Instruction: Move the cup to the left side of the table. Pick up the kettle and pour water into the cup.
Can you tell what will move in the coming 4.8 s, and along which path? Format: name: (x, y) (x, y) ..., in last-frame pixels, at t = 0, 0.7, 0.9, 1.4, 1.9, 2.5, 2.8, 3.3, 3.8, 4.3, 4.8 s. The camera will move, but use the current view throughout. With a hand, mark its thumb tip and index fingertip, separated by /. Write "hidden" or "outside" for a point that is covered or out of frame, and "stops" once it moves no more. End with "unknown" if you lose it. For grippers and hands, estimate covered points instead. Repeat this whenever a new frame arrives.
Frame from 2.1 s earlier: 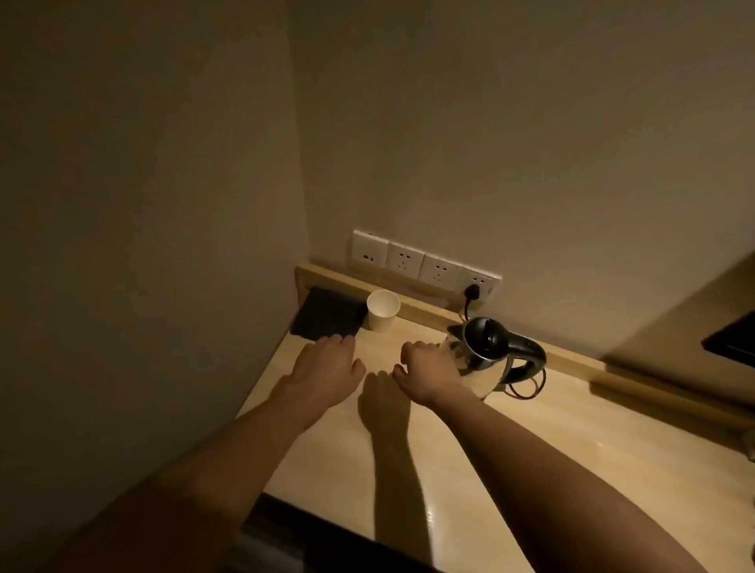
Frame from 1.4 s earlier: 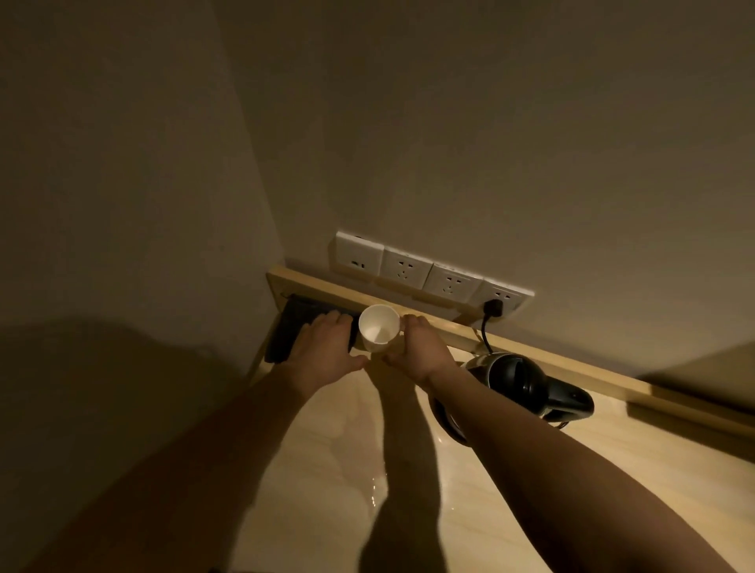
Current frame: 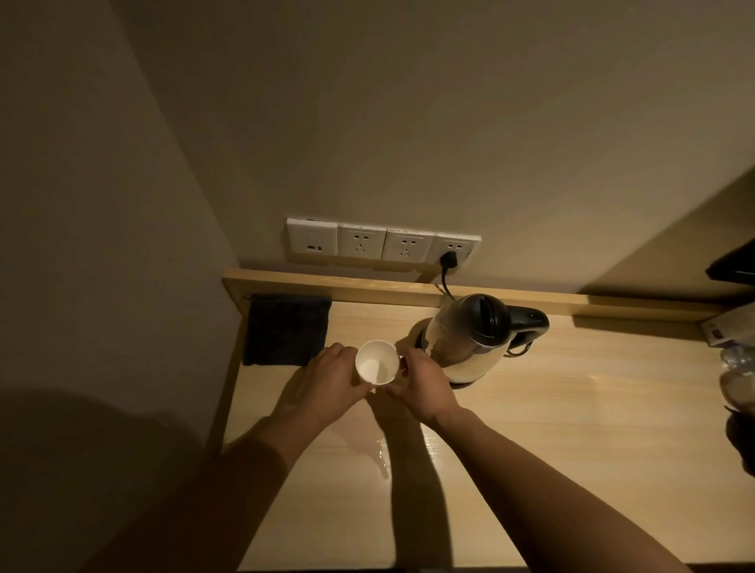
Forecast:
steel electric kettle with black lid and handle: (474, 337) (474, 337) (472, 336) (471, 336) (462, 341) (453, 345) (457, 347) (459, 348) (465, 346) stops
left hand: (371, 383)/(359, 355) (442, 365)/(414, 322) (482, 364)/(446, 325) (503, 360)/(474, 343) (496, 367)/(461, 342) (480, 371)/(448, 349) (474, 367)/(446, 351) (470, 368)/(448, 358) (473, 364)/(461, 360) stops
right hand: (380, 387)/(393, 352) (483, 340)/(492, 309) (516, 327)/(524, 296) (514, 335)/(505, 305) (503, 337)/(491, 307) (477, 334)/(463, 307) (469, 334)/(459, 309) (461, 333)/(453, 310) stops

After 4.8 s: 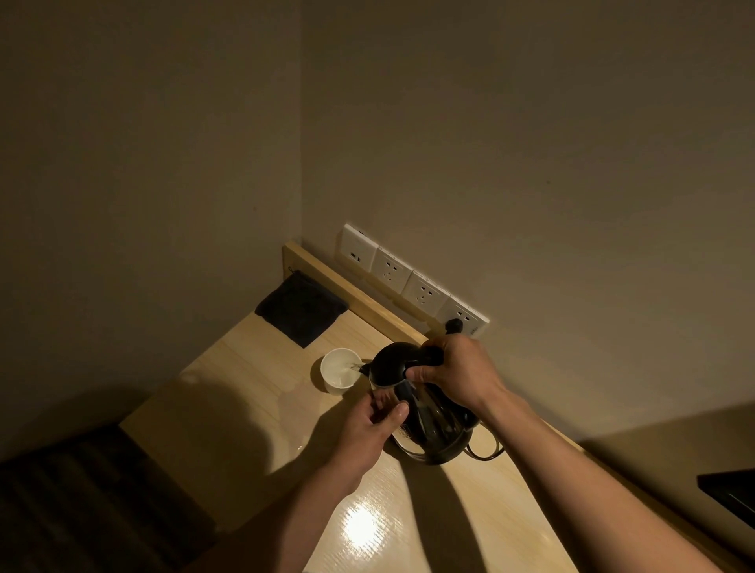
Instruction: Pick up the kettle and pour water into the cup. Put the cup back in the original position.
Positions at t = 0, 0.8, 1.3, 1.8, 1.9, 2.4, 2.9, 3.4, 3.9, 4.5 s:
steel electric kettle with black lid and handle: (418, 396) (418, 398) (417, 398) (423, 389) (430, 391) (431, 397) (440, 402) (446, 404) stops
left hand: (405, 405)/(399, 398) (404, 405)/(400, 399) (404, 406)/(398, 397) (427, 419)/(416, 387) (436, 419)/(424, 385) (434, 426)/(423, 405) (446, 433)/(428, 409) (429, 439)/(412, 386) (326, 398)/(322, 346) (333, 389)/(336, 357)
right hand: (408, 367)/(419, 352) (407, 365)/(417, 352) (407, 368)/(418, 353) (451, 399)/(458, 373) (459, 403)/(467, 376) (461, 410)/(471, 383) (472, 417)/(480, 390) (479, 408)/(501, 378) (347, 400)/(369, 362) (331, 388)/(354, 368)

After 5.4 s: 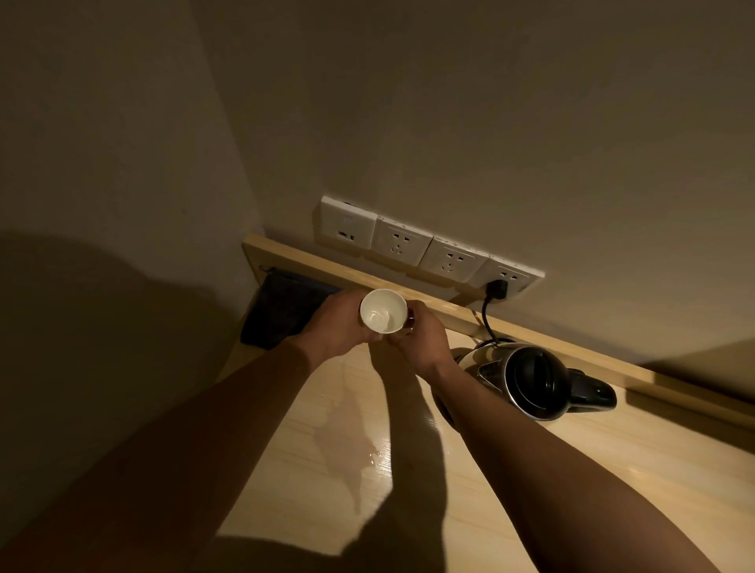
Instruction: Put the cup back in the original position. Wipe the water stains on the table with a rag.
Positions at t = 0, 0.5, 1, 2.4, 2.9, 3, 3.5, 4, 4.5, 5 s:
dark gray rag: (283, 311) (297, 316) (296, 311) (276, 377) (253, 438) (250, 449) (243, 533) (366, 548) (412, 431) (370, 379)
left hand: (382, 338)/(376, 300) (326, 322)/(321, 297) (319, 335)/(321, 298) (300, 417)/(298, 364) (279, 488)/(276, 428) (271, 501)/(270, 443) outside/(264, 536) outside/(376, 569) (259, 445)/(257, 393) (256, 436)/(252, 392)
right hand: (383, 337)/(399, 307) (392, 388)/(407, 359) (374, 484)/(420, 413) (372, 487)/(416, 415) (374, 486)/(417, 415) (375, 485)/(417, 415) (376, 491)/(408, 433) outside/(357, 530) (417, 430)/(411, 393) (332, 391)/(352, 350)

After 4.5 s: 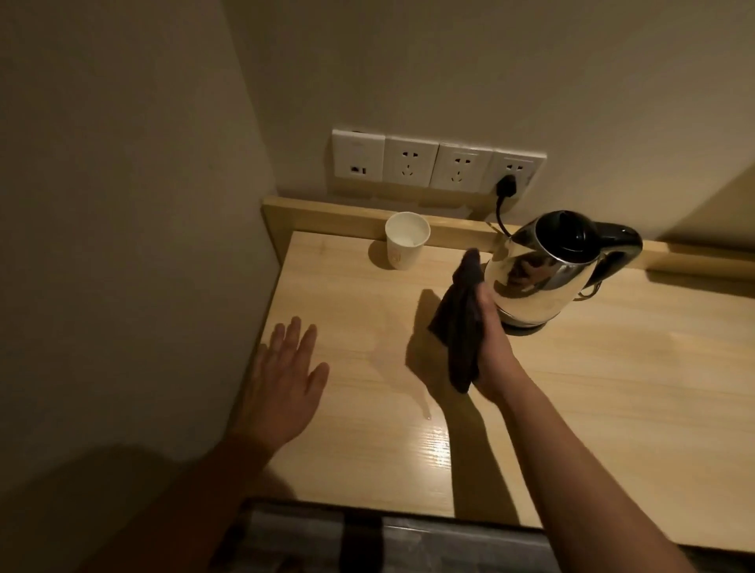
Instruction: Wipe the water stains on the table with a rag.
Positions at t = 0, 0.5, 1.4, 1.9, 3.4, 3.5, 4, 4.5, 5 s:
dark gray rag: (461, 321) (402, 307) (386, 380) (374, 447) (447, 364) (449, 386) (457, 489) (569, 420) (517, 356)
left hand: (322, 361)/(307, 325) (314, 369)/(299, 334) (312, 367)/(298, 330) (312, 366)/(299, 330) (359, 377)/(344, 338) (359, 378)/(344, 339) (370, 381)/(360, 340) (437, 404)/(421, 362) (436, 405)/(422, 362)
right hand: (471, 286)/(453, 283) (376, 313)/(385, 278) (349, 401)/(362, 344) (355, 467)/(351, 420) (416, 381)/(419, 343) (419, 405)/(421, 364) (439, 519)/(429, 481) (589, 394)/(558, 398) (499, 372)/(495, 339)

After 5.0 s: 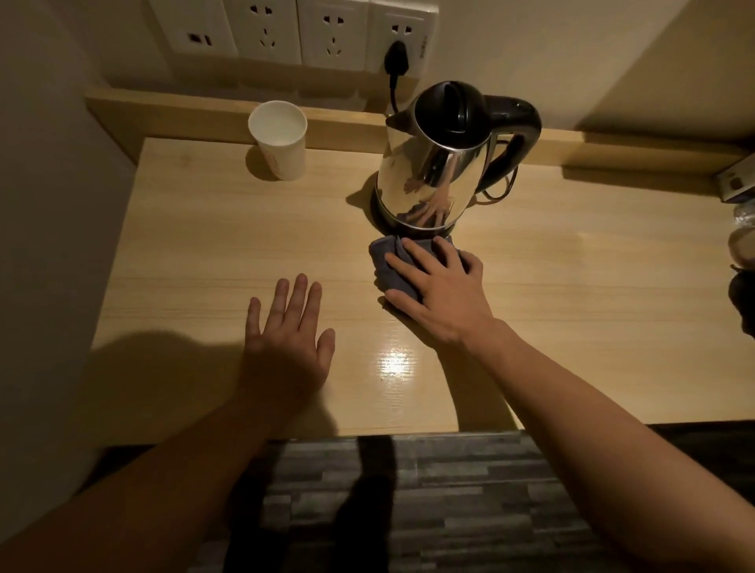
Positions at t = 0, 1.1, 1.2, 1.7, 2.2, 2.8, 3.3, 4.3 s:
dark gray rag: (413, 269) (424, 437) (458, 447) (481, 244) (459, 297) (442, 476) (234, 441) (170, 166)
left hand: (327, 330)/(310, 285) (349, 324)/(331, 278) (372, 323)/(354, 278) (381, 327)/(364, 284) (381, 324)/(362, 280) (358, 375)/(347, 345) (196, 395)/(224, 370) (143, 132)/(158, 140)
right hand: (391, 288)/(392, 253) (425, 448)/(402, 432) (467, 416)/(434, 426) (459, 254)/(464, 224) (440, 321)/(438, 283) (445, 438)/(419, 449) (290, 343)/(184, 394) (205, 153)/(194, 130)

